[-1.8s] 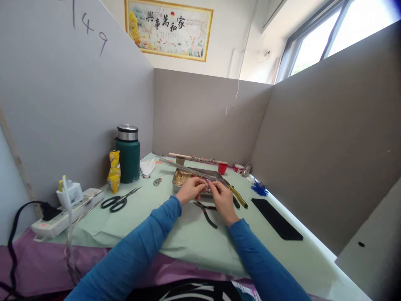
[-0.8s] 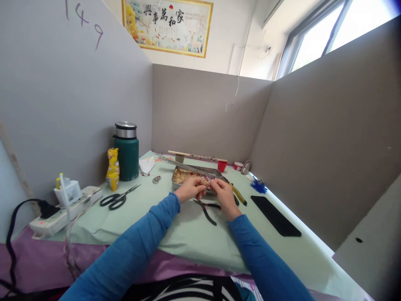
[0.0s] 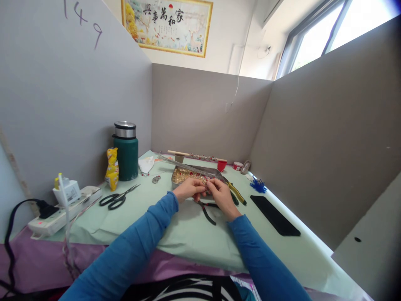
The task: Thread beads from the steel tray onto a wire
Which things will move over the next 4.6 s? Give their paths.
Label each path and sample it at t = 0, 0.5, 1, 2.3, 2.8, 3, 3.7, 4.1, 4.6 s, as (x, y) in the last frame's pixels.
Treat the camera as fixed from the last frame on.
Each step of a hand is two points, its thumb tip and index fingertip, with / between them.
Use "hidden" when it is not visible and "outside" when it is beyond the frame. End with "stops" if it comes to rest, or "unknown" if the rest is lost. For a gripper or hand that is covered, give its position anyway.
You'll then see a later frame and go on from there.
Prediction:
dark-handled needle-nose pliers: (204, 207) (204, 207) (204, 207) (204, 207) (204, 207) (204, 207) (202, 206) (210, 193) (208, 183)
thin wire with beads: (206, 183) (204, 185) (205, 184) (205, 183) (204, 184) (205, 182) (194, 174) stops
left hand: (210, 189)/(206, 191) (208, 191)/(205, 193) (208, 183)/(206, 189) (206, 184)/(202, 184) (207, 186)/(202, 185) (205, 184)/(201, 184) (190, 171)/(189, 172) (191, 170)/(189, 171) (193, 172)/(191, 173)
right hand: (209, 182)/(206, 186) (207, 185)/(203, 186) (207, 186)/(205, 188) (209, 183)/(207, 188) (207, 185)/(205, 189) (210, 182)/(209, 186) (206, 212)/(207, 208) (214, 190)/(209, 193) (208, 184)/(207, 181)

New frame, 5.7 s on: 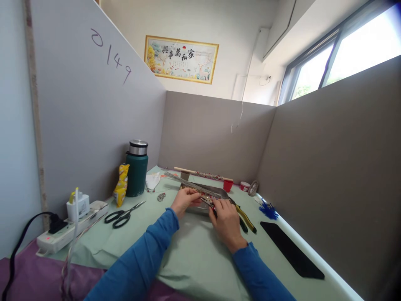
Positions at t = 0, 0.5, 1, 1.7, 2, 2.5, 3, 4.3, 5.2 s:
dark-handled needle-nose pliers: (212, 207) (212, 208) (212, 207) (214, 207) (215, 205) (225, 200) (217, 207) (219, 213) (217, 206)
thin wire with beads: (201, 197) (200, 197) (200, 197) (201, 197) (198, 193) (205, 203) (208, 210) (211, 210) (204, 200)
left hand: (203, 194)/(198, 194) (203, 194)/(198, 195) (203, 195)/(199, 195) (201, 195)/(198, 196) (198, 193)/(195, 191) (208, 202)/(203, 200) (211, 210)/(206, 208) (213, 212)/(209, 208) (204, 199)/(202, 195)
right hand: (212, 208)/(212, 204) (212, 208)/(212, 205) (212, 208)/(213, 210) (213, 208)/(213, 209) (215, 207)/(215, 207) (221, 202)/(222, 197) (212, 212)/(211, 209) (220, 203)/(217, 208) (216, 207)/(214, 212)

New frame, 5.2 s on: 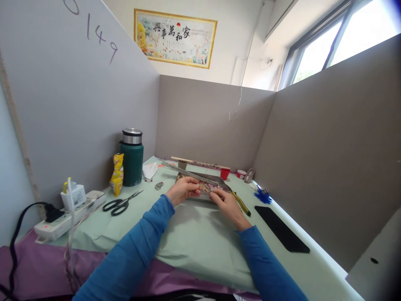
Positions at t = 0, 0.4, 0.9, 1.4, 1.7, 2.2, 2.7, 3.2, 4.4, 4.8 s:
thin wire with beads: (200, 187) (198, 184) (198, 179) (201, 182) (201, 183) stops
right hand: (213, 193)/(211, 198) (213, 195)/(211, 197) (217, 192)/(217, 187) (214, 192)/(214, 187) (213, 192)/(214, 187) (214, 192)/(214, 188) stops

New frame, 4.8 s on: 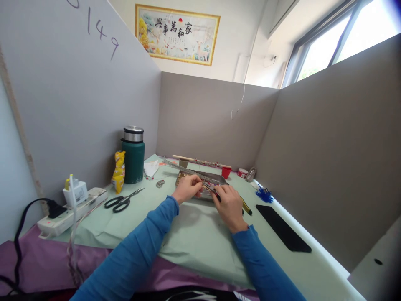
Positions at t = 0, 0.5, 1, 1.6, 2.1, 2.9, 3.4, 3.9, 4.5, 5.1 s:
thin wire with beads: (202, 184) (202, 184) (203, 184) (202, 184) (202, 184) (204, 184) (203, 184) (202, 182) (198, 187) (191, 174)
left hand: (202, 184)/(201, 187) (202, 185)/(202, 187) (202, 185)/(203, 190) (201, 185)/(201, 191) (201, 186)/(201, 191) (202, 185)/(203, 189) (203, 186)/(204, 182) (205, 179)/(201, 182) (202, 181)/(200, 183) (192, 173)/(189, 173)
right hand: (214, 192)/(214, 189) (213, 192)/(214, 191) (212, 192)/(214, 191) (212, 193)/(213, 191) (211, 193)/(213, 191) (210, 191)/(209, 196) (210, 194)/(210, 193) (210, 193)/(210, 193) (212, 193)/(213, 192) (209, 196)/(209, 192)

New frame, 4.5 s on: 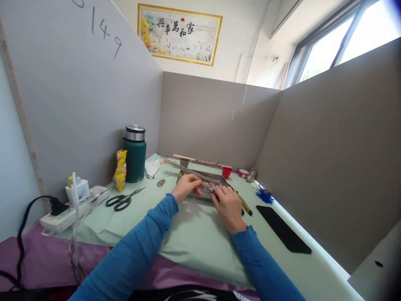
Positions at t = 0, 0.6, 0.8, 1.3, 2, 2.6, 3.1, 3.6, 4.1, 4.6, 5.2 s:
dark-handled needle-nose pliers: (212, 192) (211, 195) (212, 195) (204, 216) stops
thin wire with beads: (199, 186) (192, 174) (186, 171) (202, 183) (208, 185) (208, 185) (208, 187) (209, 186) (209, 187) (205, 181) (208, 186)
left hand: (203, 181)/(201, 183) (193, 172)/(190, 173) (185, 168)/(182, 168) (203, 178)/(198, 179) (208, 187)/(205, 185) (211, 186)/(209, 192) (209, 193)/(208, 196) (212, 195)/(211, 195) (213, 193)/(211, 195) (204, 179)/(202, 183) (211, 187)/(207, 192)
right hand: (213, 193)/(214, 192) (210, 196)/(210, 192) (211, 197)/(211, 195) (204, 194)/(201, 189) (213, 182)/(211, 188) (211, 184)/(209, 188) (211, 185)/(210, 190) (212, 185)/(210, 189) (212, 185)/(211, 190) (230, 180)/(226, 183) (211, 185)/(209, 191)

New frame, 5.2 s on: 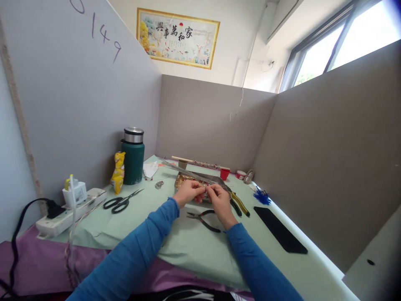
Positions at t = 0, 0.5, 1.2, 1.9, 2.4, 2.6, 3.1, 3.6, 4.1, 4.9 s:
dark-handled needle-nose pliers: (202, 218) (202, 218) (202, 218) (202, 218) (202, 218) (202, 218) (202, 218) (202, 218) (201, 218) (214, 199)
left hand: (209, 188)/(205, 194) (209, 190)/(208, 192) (204, 189)/(205, 191) (203, 192)/(204, 194) (205, 193)/(206, 196) (205, 193)/(205, 195) (203, 191)/(204, 194) (203, 192)/(204, 194) (199, 185)/(200, 186) (202, 183)/(201, 186)
right hand: (209, 187)/(207, 192) (209, 186)/(208, 190) (209, 188)/(206, 189) (208, 188)/(207, 190) (208, 187)/(208, 191) (209, 187)/(208, 190) (208, 187)/(208, 189) (208, 188)/(207, 189) (202, 226)/(202, 214) (215, 193)/(207, 195)

